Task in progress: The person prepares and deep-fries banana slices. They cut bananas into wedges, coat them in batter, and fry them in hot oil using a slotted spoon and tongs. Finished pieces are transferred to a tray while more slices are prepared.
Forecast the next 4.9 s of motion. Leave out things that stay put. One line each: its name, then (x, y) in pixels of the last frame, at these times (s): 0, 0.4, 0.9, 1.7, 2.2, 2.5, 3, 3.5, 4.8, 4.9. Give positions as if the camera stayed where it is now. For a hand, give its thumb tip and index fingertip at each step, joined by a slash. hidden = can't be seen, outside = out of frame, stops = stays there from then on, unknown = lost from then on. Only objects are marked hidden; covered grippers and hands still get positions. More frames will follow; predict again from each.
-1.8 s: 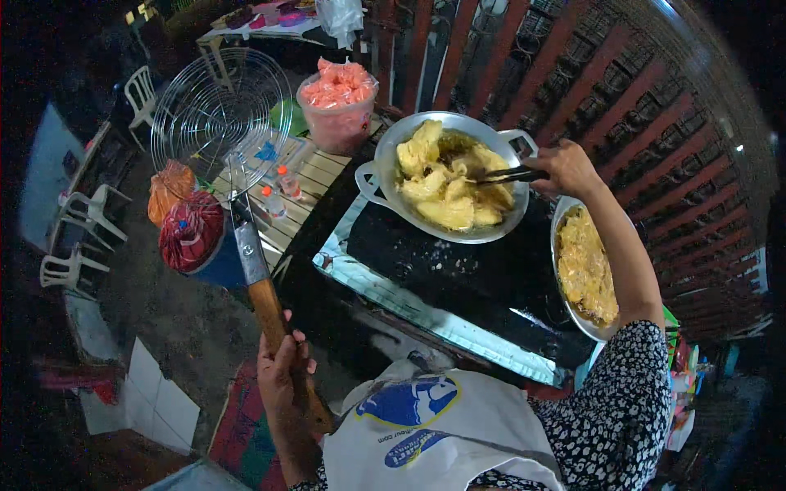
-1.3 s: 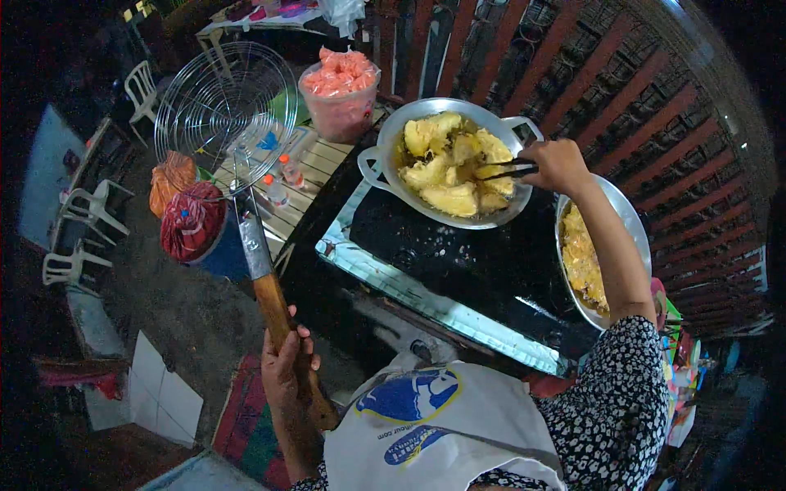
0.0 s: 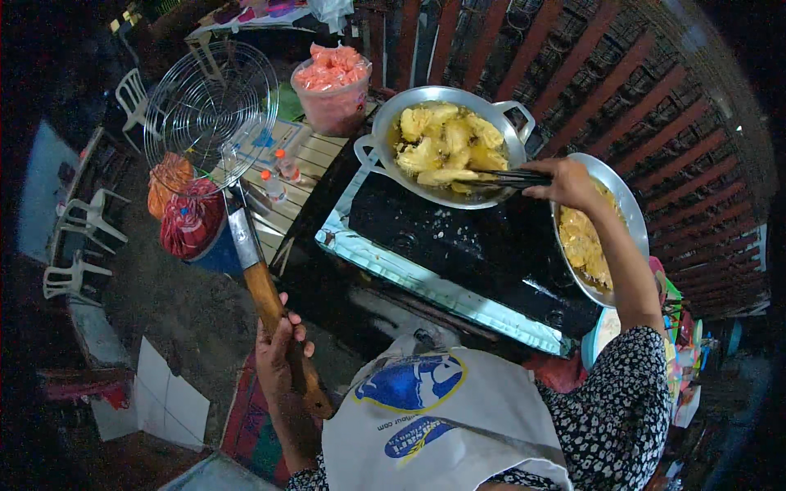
black tongs: (506, 179) (516, 156) (466, 172) (471, 132) (462, 118) (453, 120) (445, 159) (440, 158) (479, 110) (470, 109)
left hand: (283, 320)/(280, 297) (276, 324)/(276, 300) (273, 323)/(273, 299) (271, 321)/(272, 295) (278, 320)/(276, 296) (277, 320)/(275, 297) (279, 310)/(278, 288) (278, 305)/(278, 283) stops
right hand: (531, 194)/(529, 171) (539, 164)/(544, 169) (471, 192)/(474, 159) (489, 148)/(502, 135) (478, 129)/(492, 127) (464, 133)/(478, 123) (463, 176)/(468, 151) (455, 177)/(459, 148) (489, 110)/(501, 116) (483, 111)/(494, 117)

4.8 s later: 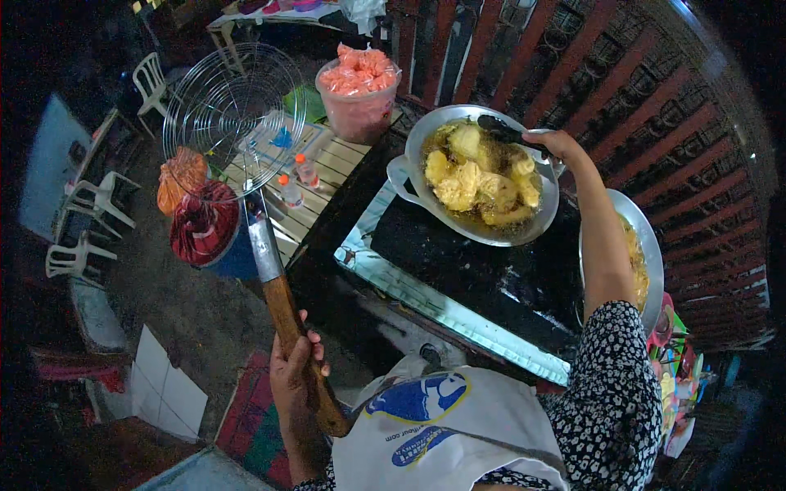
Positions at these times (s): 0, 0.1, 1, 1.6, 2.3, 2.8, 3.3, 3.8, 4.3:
black tongs: (512, 135) (503, 132) (477, 182) (488, 152) (469, 130) (475, 126) (467, 123) (519, 162) (510, 167)
right hand: (524, 137)/(533, 143) (517, 137)/(526, 142) (495, 199)/(498, 174) (496, 165)/(511, 154) (493, 133)/(506, 126) (497, 135)/(512, 123) (490, 129)/(505, 119) (533, 177)/(544, 163) (519, 180)/(536, 169)

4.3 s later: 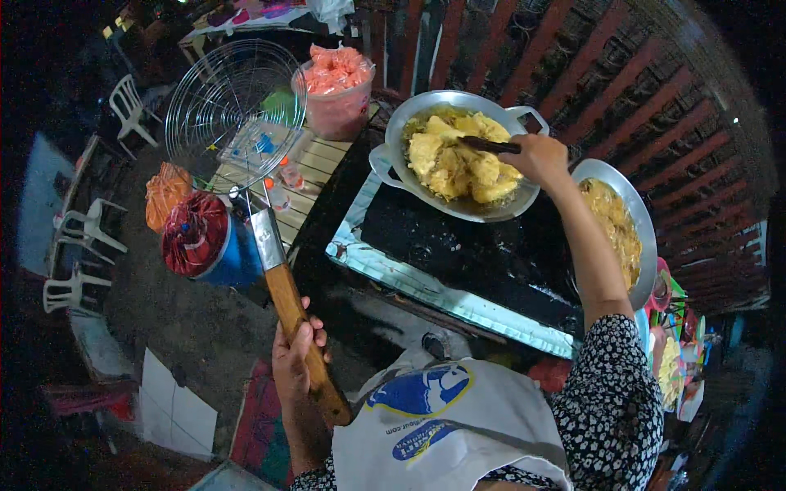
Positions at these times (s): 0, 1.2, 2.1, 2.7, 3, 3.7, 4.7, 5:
wire skimmer with wooden handle: (262, 209) (363, 168) (463, 202) (489, 228) (476, 225) (470, 224) stops
black tongs: (491, 146) (611, 280) (614, 246) (615, 255) (584, 280) (591, 269) (604, 244) (623, 253)
left hand: (306, 324)/(303, 300) (347, 267)/(353, 247) (441, 306)/(439, 286) (467, 301)/(467, 285) (461, 302)/(460, 287) (455, 307)/(454, 289) (453, 314)/(450, 293) (452, 307)/(449, 287)
right hand: (500, 158)/(517, 146) (615, 305)/(628, 275) (624, 270)/(628, 258) (630, 274)/(628, 275) (594, 302)/(604, 286) (600, 289)/(611, 270) (612, 265)/(618, 244) (633, 275)/(642, 255)

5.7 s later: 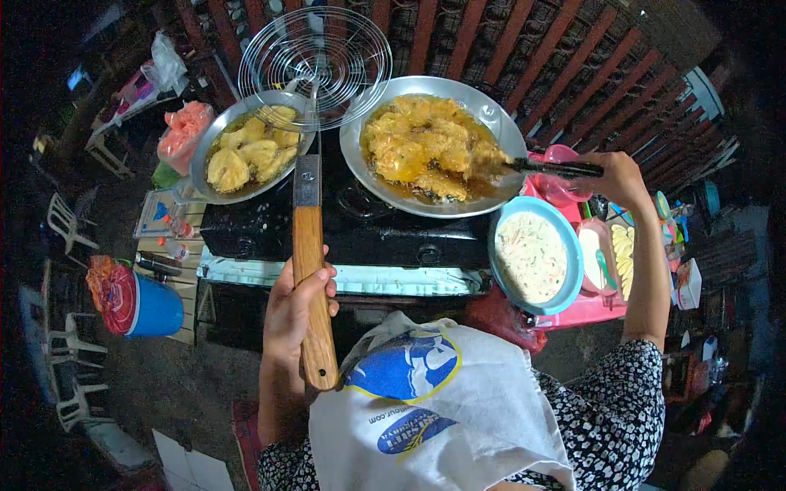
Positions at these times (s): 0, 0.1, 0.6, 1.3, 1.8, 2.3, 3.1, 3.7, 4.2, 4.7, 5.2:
wire skimmer with wooden handle: (308, 166) (308, 165) (300, 162) (286, 174) (283, 171) (300, 181) (280, 220) (142, 323) (124, 300) (143, 280) (151, 270)
black tongs: (553, 167) (544, 184) (522, 180) (439, 146) (476, 138) (492, 115) (490, 124) (299, 115) (279, 127) (297, 135) (289, 150)
left hand: (328, 270)/(326, 249) (327, 269)/(325, 248) (319, 276)/(316, 255) (311, 295)/(310, 270) (310, 297)/(308, 274) (331, 301)/(325, 276) (326, 352)/(322, 337) (216, 428)/(208, 410) (190, 398)/(186, 388) (198, 370)/(193, 359) (205, 357)/(200, 347)
right hand: (579, 185)/(580, 163) (570, 199)/(570, 173) (538, 198)/(544, 173) (456, 149)/(461, 133) (485, 152)/(501, 139) (495, 144)/(513, 133) (505, 140)/(514, 134) (315, 116)/(319, 101) (293, 125)/(296, 110) (311, 129)/(320, 114) (310, 149)/(312, 129)

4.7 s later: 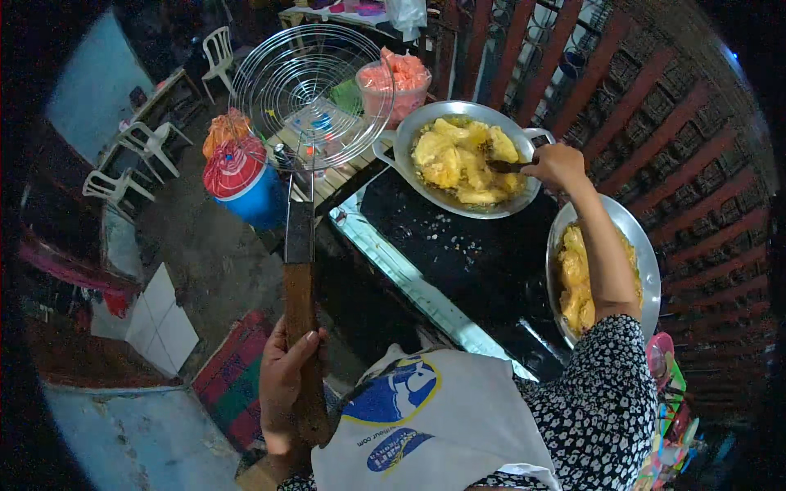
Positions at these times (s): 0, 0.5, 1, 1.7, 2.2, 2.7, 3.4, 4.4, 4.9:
wire skimmer with wooden handle: (301, 206) (316, 202) (302, 181) (306, 138) (298, 139) (315, 145) (304, 142) (298, 149) (298, 155)
black tongs: (511, 166) (497, 175) (507, 166) (502, 169) (511, 157) (537, 196) (525, 197) (470, 151) (499, 129)
left hand: (311, 331)/(304, 309) (324, 322)/(318, 303) (301, 303)/(299, 281) (282, 249)/(290, 236) (274, 243)/(285, 230) (291, 242)/(300, 229) (282, 239)/(292, 228) (279, 261)/(287, 245) (280, 271)/(287, 253)
right hand: (526, 172)/(540, 163) (516, 190)/(527, 173) (523, 183)/(536, 169) (516, 187)/(527, 172) (530, 174)/(533, 156) (567, 206)/(555, 181) (548, 213)/(545, 186) (484, 160)/(497, 149) (504, 142)/(521, 136)

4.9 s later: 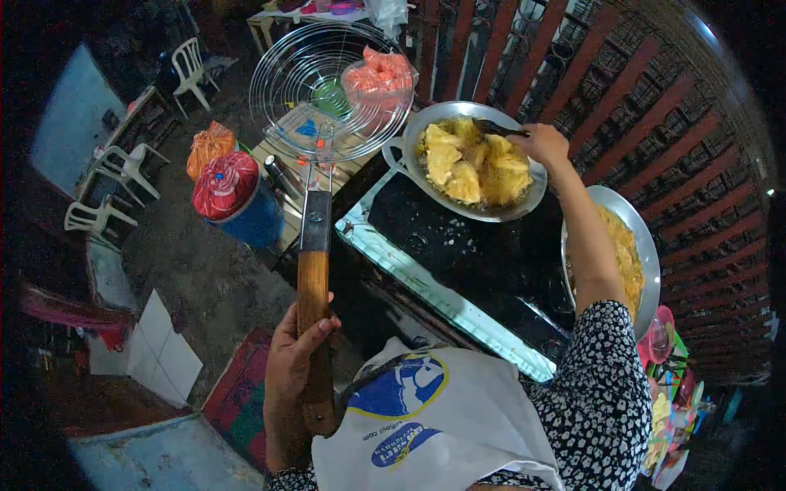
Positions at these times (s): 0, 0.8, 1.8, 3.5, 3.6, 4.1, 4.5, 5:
wire skimmer with wooden handle: (318, 196) (385, 220) (435, 368) (692, 424) (698, 419) (705, 411) stops
black tongs: (501, 130) (521, 149) (564, 354) (690, 407) (688, 396) (677, 378) (685, 364) (678, 358)
left hand: (327, 320)/(324, 295) (380, 329)/(375, 303) (385, 416)/(393, 393) (665, 452)/(664, 447) (668, 450)/(667, 446) (658, 449)/(657, 441) (660, 450)/(657, 443) (652, 456)/(649, 449)
right hand: (508, 144)/(522, 135) (529, 166)/(546, 151) (594, 361)/(552, 361) (675, 424)/(684, 414) (679, 416)/(687, 402) (675, 397)/(683, 378) (680, 381)/(693, 366) (674, 371)/(688, 357)

